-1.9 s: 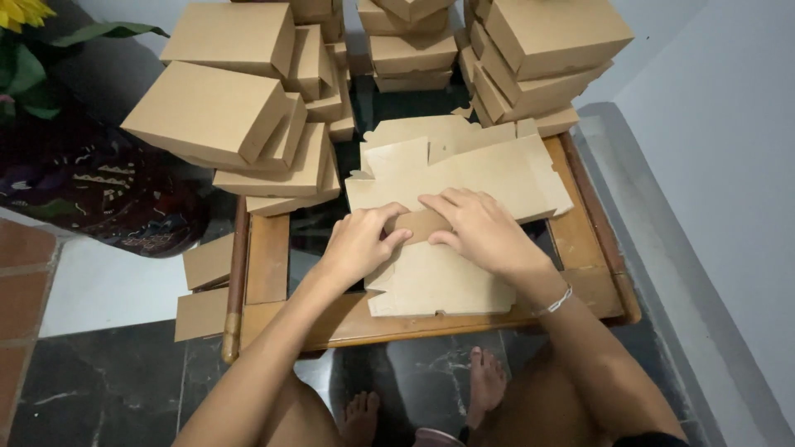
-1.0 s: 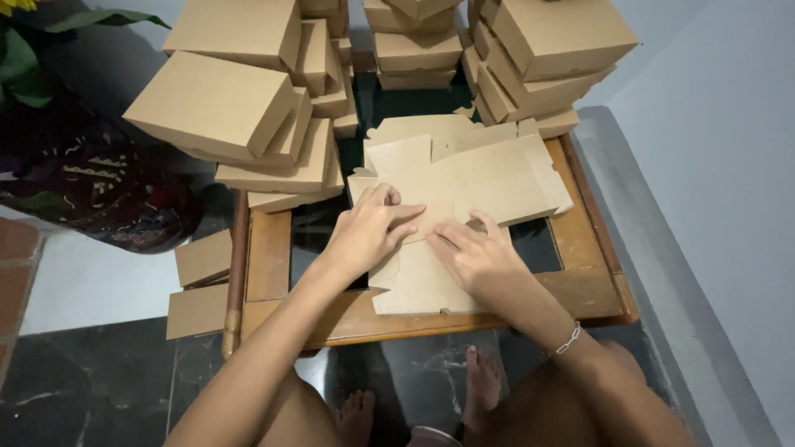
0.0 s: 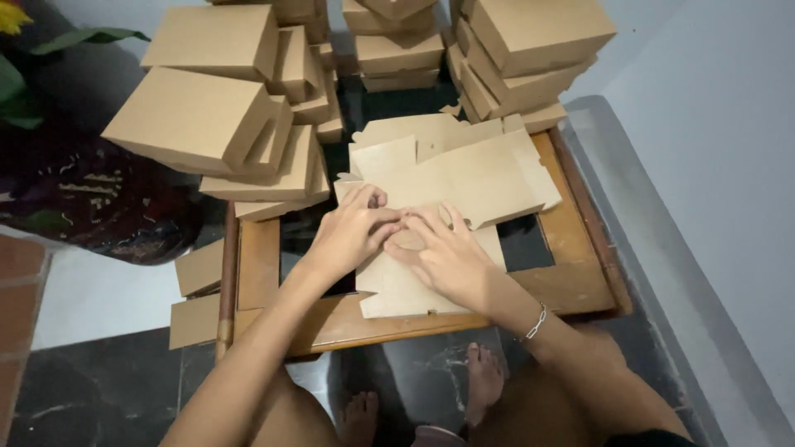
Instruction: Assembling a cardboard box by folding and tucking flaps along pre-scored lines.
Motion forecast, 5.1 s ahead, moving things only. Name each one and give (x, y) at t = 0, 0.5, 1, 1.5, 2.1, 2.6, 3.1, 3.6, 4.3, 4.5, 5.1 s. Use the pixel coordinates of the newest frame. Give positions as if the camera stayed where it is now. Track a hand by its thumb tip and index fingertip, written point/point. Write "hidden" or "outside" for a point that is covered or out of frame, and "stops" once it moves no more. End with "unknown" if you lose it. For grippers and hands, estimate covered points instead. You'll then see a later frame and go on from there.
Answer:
left hand: (395, 231)/(402, 221) (396, 226)/(403, 214) (390, 226)/(399, 213) (395, 234)/(402, 214) (374, 219)/(396, 215) (370, 214)/(391, 215) (390, 268)/(391, 220) (329, 256)/(359, 223) (347, 295)/(358, 246) (341, 278)/(357, 240) (349, 258)/(356, 249)
right hand: (408, 265)/(396, 251) (438, 242)/(434, 245) (429, 249)/(406, 245) (460, 237)/(443, 233) (416, 253)/(413, 244) (398, 259)/(389, 249) (438, 241)/(434, 227) (388, 259)/(387, 213) (400, 252)/(397, 245) (397, 255)/(391, 245) (395, 251)/(390, 241)

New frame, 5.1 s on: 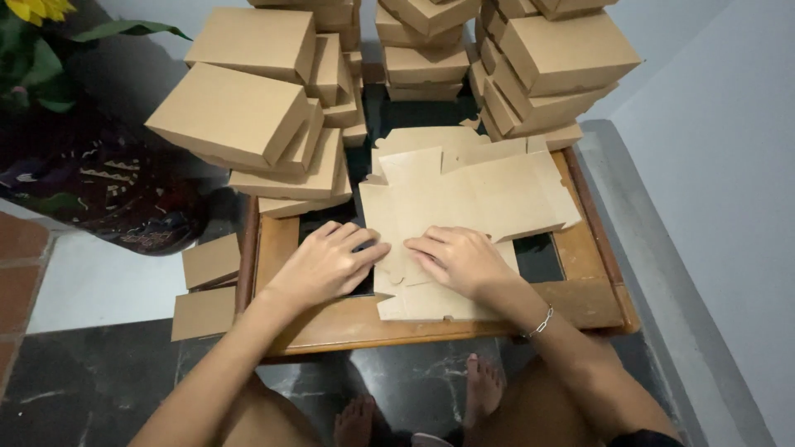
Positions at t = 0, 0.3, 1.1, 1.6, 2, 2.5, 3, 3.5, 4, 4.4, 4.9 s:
left hand: (372, 259)/(378, 251) (403, 283)/(397, 260) (372, 265)/(392, 258) (368, 257)/(377, 246) (374, 258)/(386, 245) (390, 272)/(398, 249) (398, 255)/(400, 253) (388, 257)/(389, 262) (383, 262)/(378, 249) stops
right hand: (417, 255)/(411, 245) (417, 255)/(412, 246) (420, 247)/(412, 244) (418, 251)/(409, 246) (419, 250)/(409, 245) (420, 250)/(412, 247) (410, 258)/(404, 255) (407, 249)/(411, 255) (405, 257)/(403, 262) (399, 276)/(394, 270) (402, 276)/(398, 266)

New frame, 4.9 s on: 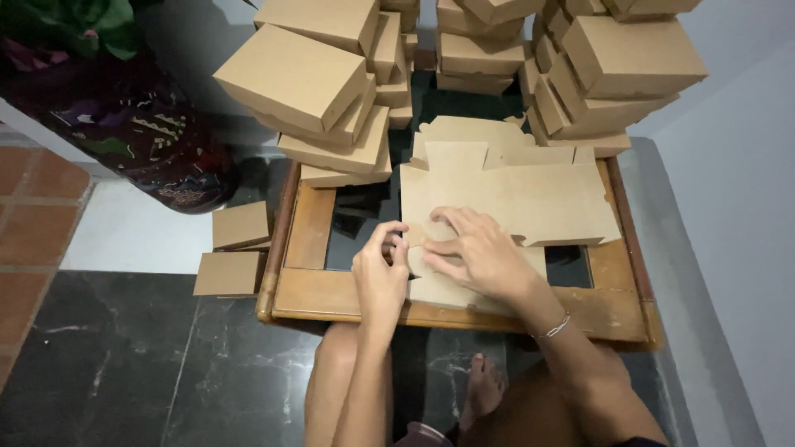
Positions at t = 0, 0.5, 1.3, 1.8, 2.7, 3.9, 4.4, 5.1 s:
brown die-cut cardboard box blank: (507, 201) (507, 200) (509, 201) (513, 203) (498, 208) (492, 196) (467, 169) (492, 154)
left hand: (404, 245)/(407, 234) (393, 244)/(400, 230) (412, 240)/(410, 227) (404, 234)/(396, 213) (416, 246)/(414, 228) (414, 259)/(407, 258) (477, 218)/(500, 196) (512, 200)/(521, 192)
right hand: (428, 259)/(424, 250) (422, 261)/(416, 251) (427, 276)/(414, 227) (450, 294)/(436, 245) (602, 174)/(614, 168) (617, 200)/(610, 165) (505, 225)/(508, 223) (524, 219)/(528, 209)

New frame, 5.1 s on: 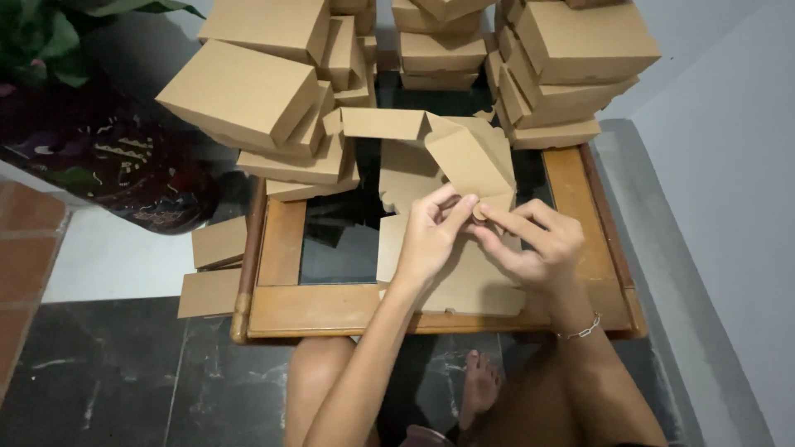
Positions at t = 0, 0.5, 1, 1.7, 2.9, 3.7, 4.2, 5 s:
brown die-cut cardboard box blank: (447, 151) (437, 152) (441, 153) (437, 148) (447, 131) (435, 148) (436, 157) (436, 156)
left hand: (474, 197)/(482, 188) (475, 203)/(479, 214) (465, 207)/(472, 217) (461, 210)/(468, 219) (461, 210)/(465, 203) (466, 212)/(468, 211) (467, 216)/(469, 212) (464, 210)/(468, 211)
right hand: (483, 217)/(484, 208) (480, 222)/(493, 205) (472, 231)/(486, 209) (473, 227)/(482, 207) (474, 234)/(486, 234) (485, 217)/(495, 227) (487, 214)/(498, 217) (490, 214)/(496, 212)

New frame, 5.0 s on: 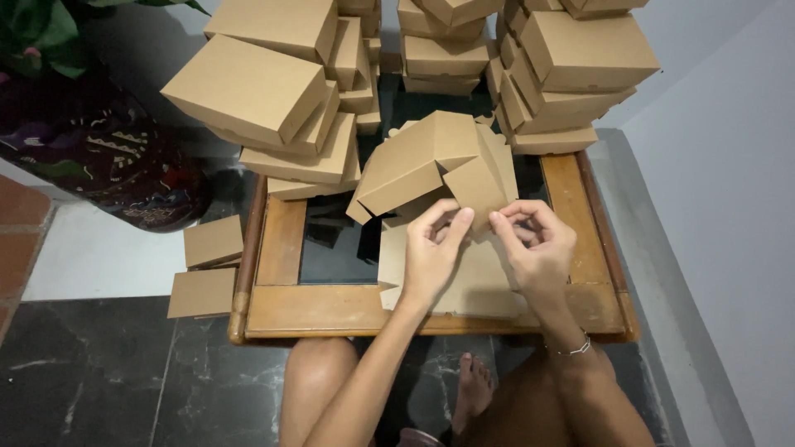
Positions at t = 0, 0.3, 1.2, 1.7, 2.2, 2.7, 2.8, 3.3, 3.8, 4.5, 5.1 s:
brown die-cut cardboard box blank: (442, 159) (445, 160) (446, 167) (448, 184) (444, 189) (441, 189) (440, 189) (439, 191) (492, 239) (463, 252) (465, 265)
left hand: (469, 213)/(472, 214) (462, 209)/(466, 217) (472, 221)/(478, 220) (491, 230)/(500, 233) (494, 231)/(505, 222) (484, 228)/(495, 229) (480, 227)/(492, 232) (496, 225)/(495, 240) (468, 248)/(461, 211) (395, 196)/(420, 181) (368, 180)/(405, 175)
right hand: (494, 216)/(500, 215) (486, 219)/(491, 219) (496, 218)/(522, 177) (518, 220)/(532, 178) (526, 226)/(536, 181) (510, 232)/(539, 174) (506, 230)/(540, 172) (536, 250)/(538, 176) (595, 233)/(549, 194) (531, 188)/(536, 166) (511, 203)/(514, 206)

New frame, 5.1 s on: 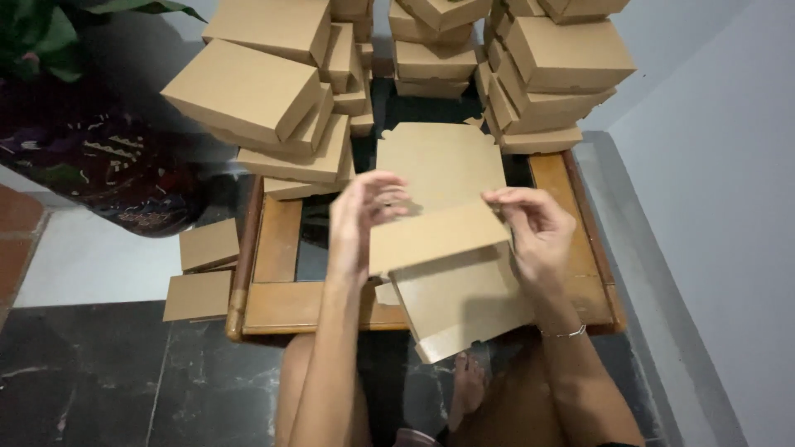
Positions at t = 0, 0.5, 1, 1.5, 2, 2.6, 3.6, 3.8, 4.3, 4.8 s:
brown die-cut cardboard box blank: (453, 261) (445, 256) (428, 196) (429, 193) (452, 169) (441, 168) (431, 178) (431, 178) (457, 177) (450, 176)
left hand: (358, 181)/(394, 176) (415, 262)/(424, 185) (447, 237)/(350, 149) (448, 236)/(404, 170) (455, 218)/(445, 213) (463, 221)/(455, 220) (462, 208)/(462, 216) (469, 206)/(472, 211) (484, 193)/(495, 190) (475, 197)/(483, 195)
right hand: (496, 200)/(498, 203) (463, 190)/(458, 186) (464, 199)/(462, 162) (465, 232)/(466, 229) (480, 202)/(490, 200) (468, 209)/(486, 216) (500, 192)/(504, 204) (482, 198)/(492, 203) (488, 173)/(496, 154) (478, 186)/(481, 167)

